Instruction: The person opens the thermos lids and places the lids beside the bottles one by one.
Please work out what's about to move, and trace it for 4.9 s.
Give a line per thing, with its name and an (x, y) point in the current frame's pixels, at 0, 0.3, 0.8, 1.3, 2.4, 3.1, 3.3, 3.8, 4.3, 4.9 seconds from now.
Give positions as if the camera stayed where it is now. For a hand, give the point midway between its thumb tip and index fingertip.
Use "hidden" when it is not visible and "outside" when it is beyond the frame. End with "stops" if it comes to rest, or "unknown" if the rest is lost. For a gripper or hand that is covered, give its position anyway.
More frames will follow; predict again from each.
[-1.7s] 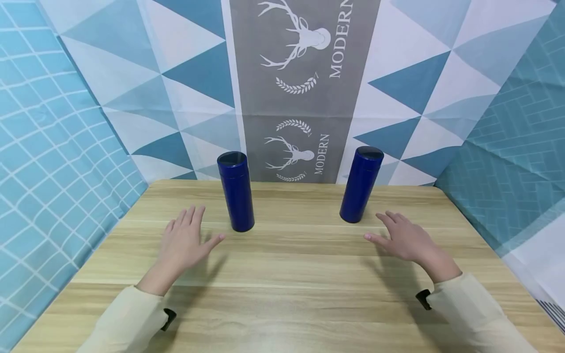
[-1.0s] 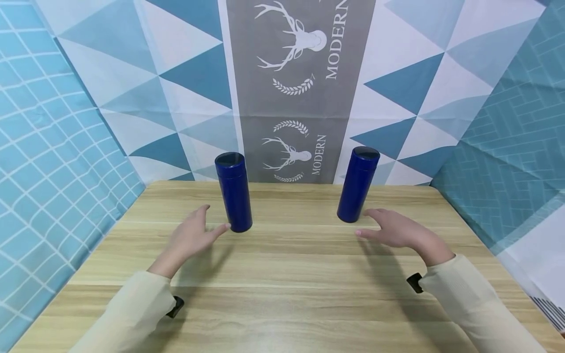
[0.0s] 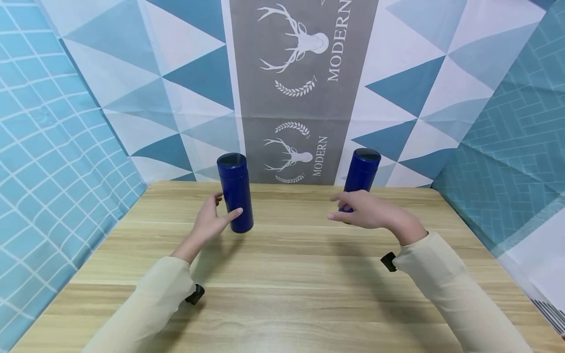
blue thermos bottle: (238, 201) (238, 201) (238, 200) (238, 200) (247, 201) (267, 209) (273, 213) (283, 222) stops
blue thermos lid with black top: (232, 165) (232, 165) (232, 164) (231, 165) (242, 165) (269, 172) (274, 173) (286, 182) (285, 186) (285, 187)
left hand: (223, 200) (224, 196) (229, 193) (228, 192) (241, 190) (264, 199) (270, 202) (282, 210) (283, 213) (284, 215)
right hand: (324, 210) (313, 201) (293, 184) (269, 175) (254, 169) (261, 167) (264, 168) (270, 178) (270, 186) (272, 188)

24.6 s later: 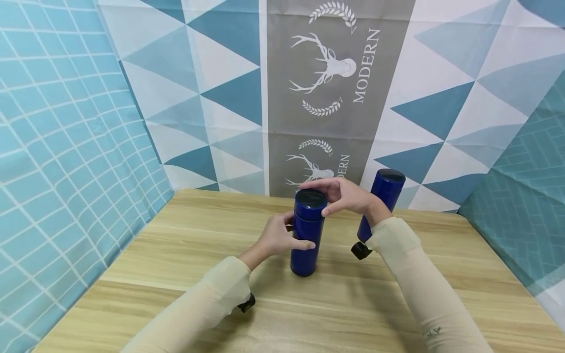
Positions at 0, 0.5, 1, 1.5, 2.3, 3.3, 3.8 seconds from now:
blue thermos lid with black top: (311, 202) (311, 202) (311, 200) (311, 201) (311, 197) (335, 199) (350, 216)
right hand: (307, 201) (306, 200) (300, 199) (301, 200) (300, 201) (322, 203) (338, 220)

